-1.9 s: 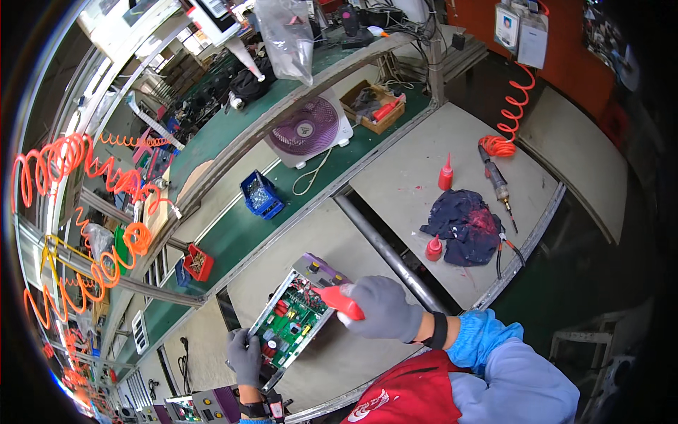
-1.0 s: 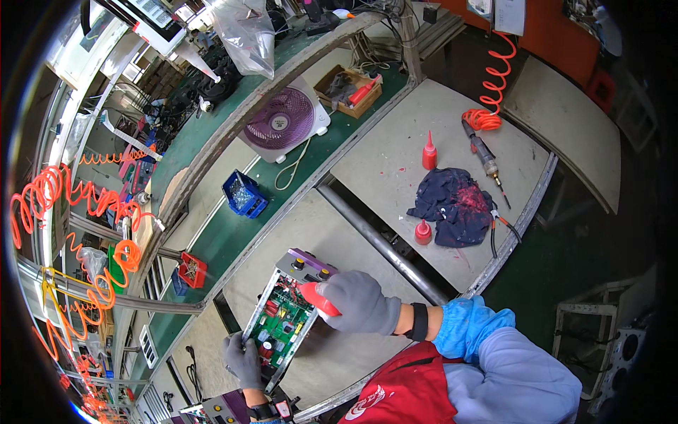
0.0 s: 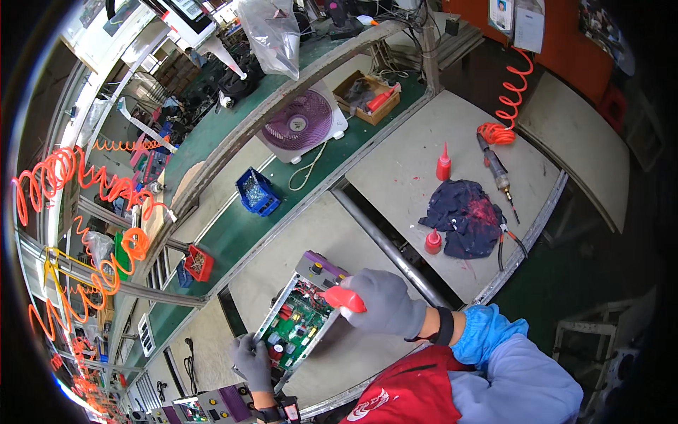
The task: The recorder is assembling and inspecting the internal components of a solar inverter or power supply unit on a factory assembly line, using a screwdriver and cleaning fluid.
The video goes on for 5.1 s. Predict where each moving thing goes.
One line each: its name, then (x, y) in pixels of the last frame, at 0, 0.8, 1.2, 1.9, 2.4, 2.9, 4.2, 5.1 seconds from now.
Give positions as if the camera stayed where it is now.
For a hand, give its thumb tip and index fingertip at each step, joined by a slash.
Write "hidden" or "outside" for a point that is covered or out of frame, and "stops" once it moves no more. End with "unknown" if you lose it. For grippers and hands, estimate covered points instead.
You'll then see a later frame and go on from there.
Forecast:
large red squeeze bottle: (342, 299) (339, 297) (337, 302) (358, 309) (350, 312) (351, 311) (381, 283) (312, 270)
left hand: (258, 345)/(255, 339) (260, 346)/(258, 340) (263, 347)/(259, 341) (262, 343)/(259, 336) (266, 346)/(262, 338) (267, 346)/(263, 338) (288, 321)/(282, 315) (273, 307)/(265, 299)
right hand: (345, 307)/(348, 286) (343, 302)/(340, 284) (341, 307)/(337, 288) (362, 317)/(363, 293) (356, 318)/(354, 301) (357, 317)/(354, 301) (400, 288)/(404, 262) (322, 278)/(319, 260)

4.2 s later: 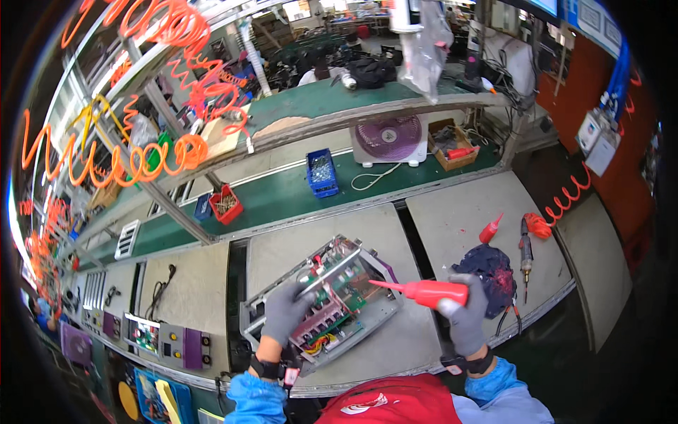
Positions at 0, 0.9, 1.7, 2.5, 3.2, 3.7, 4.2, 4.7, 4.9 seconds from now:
open inverter unit with green circuit board: (323, 305) (312, 295) stops
large red squeeze bottle: (429, 293) (367, 260) (367, 263) (356, 275) (355, 280) (354, 280) (374, 279) (400, 308) (397, 307)
left hand: (312, 298)/(306, 290) (300, 279)/(295, 269) (299, 279)/(292, 269) stops
right hand: (444, 301)/(453, 283) (371, 271)/(381, 254) (370, 276)/(379, 259) (363, 287)/(367, 267) (360, 290)/(367, 271) (357, 292)/(364, 273) (377, 291)/(391, 271) (403, 318)/(409, 303) (401, 317)/(406, 303)

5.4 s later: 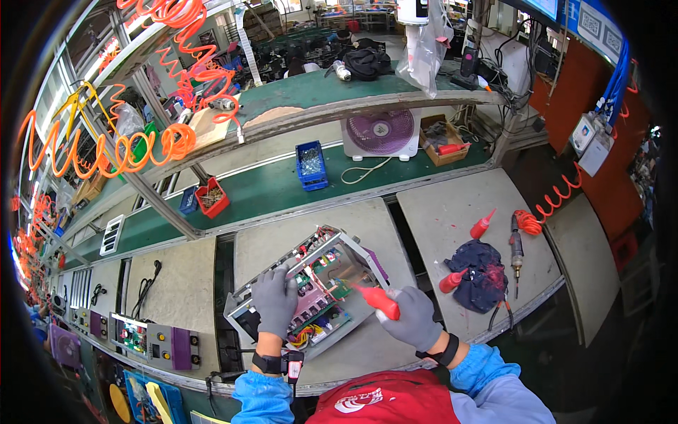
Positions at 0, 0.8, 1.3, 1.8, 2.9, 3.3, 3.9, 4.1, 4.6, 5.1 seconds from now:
large red squeeze bottle: (379, 301) (357, 293) (376, 286) (357, 325) (351, 333) (338, 341) (344, 339) (345, 337) (335, 347) (348, 335)
right hand: (381, 311)/(390, 294) (358, 299)/(363, 282) (376, 294)/(388, 275) (359, 333)/(366, 313) (353, 340)/(359, 320) (341, 349)/(343, 332) (346, 346)/(349, 329) (348, 344)/(351, 329) (341, 355)/(339, 339) (352, 343)/(354, 325)

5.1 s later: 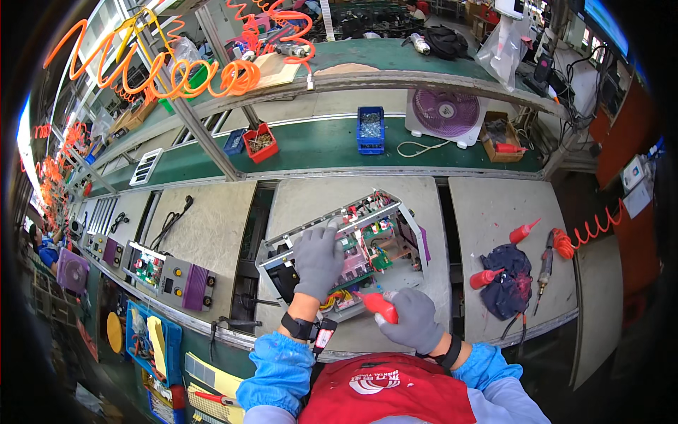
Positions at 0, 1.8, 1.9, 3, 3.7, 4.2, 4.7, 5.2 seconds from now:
open inverter unit with green circuit board: (343, 257) (343, 260) (344, 260) (344, 260) (345, 257) (343, 257) (346, 258) (358, 295)
large red squeeze bottle: (378, 306) (368, 303) (369, 304) (360, 293) (419, 286) (406, 272) (449, 276) (448, 245)
left hand: (337, 244)/(334, 226) (342, 243)/(337, 229) (341, 243)/(337, 228) (343, 249)/(338, 233) (332, 240)/(329, 224) (335, 242)/(329, 225) (337, 244)/(333, 227) (297, 307)/(291, 284)
right hand: (380, 315)/(388, 297) (367, 311)/(370, 295) (369, 311)/(373, 294) (360, 296)/(363, 282) (418, 297)/(428, 281) (406, 281)/(408, 267) (447, 290)/(462, 271) (459, 255)/(458, 250)

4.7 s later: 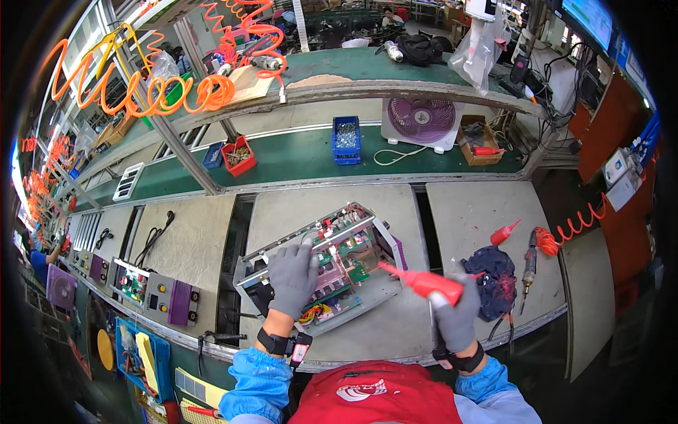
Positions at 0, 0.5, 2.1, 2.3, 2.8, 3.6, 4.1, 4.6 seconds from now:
open inverter unit with green circuit board: (323, 270) (337, 306) (376, 273) (380, 274) (379, 275) (377, 273) stops
large red squeeze bottle: (427, 284) (426, 253) (397, 247) (392, 242) (378, 244) (372, 241) (383, 238) (401, 245)
left hand: (314, 257)/(309, 240) (277, 321)/(270, 299) (370, 335)/(354, 328) (368, 335)/(352, 327) (368, 334)/(352, 325) (367, 334)/(351, 325) (363, 332)/(346, 325) (356, 326)/(338, 327)
right hand: (426, 298)/(440, 278) (437, 262)/(436, 256) (399, 254)/(411, 232) (391, 250)/(402, 228) (382, 251)/(385, 236) (374, 247)/(383, 228) (385, 243)/(394, 222) (404, 253)/(414, 231)

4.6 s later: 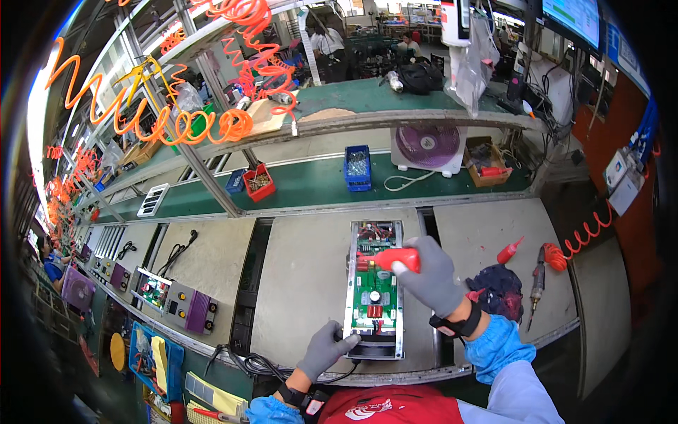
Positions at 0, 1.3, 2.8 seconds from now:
large red squeeze bottle: (395, 260) (396, 358) (509, 334)
left hand: (358, 336)/(342, 338) (361, 330)/(349, 329) (353, 355)/(343, 342)
right hand: (398, 267)/(407, 247) (394, 364)/(409, 360) (511, 341)/(514, 340)

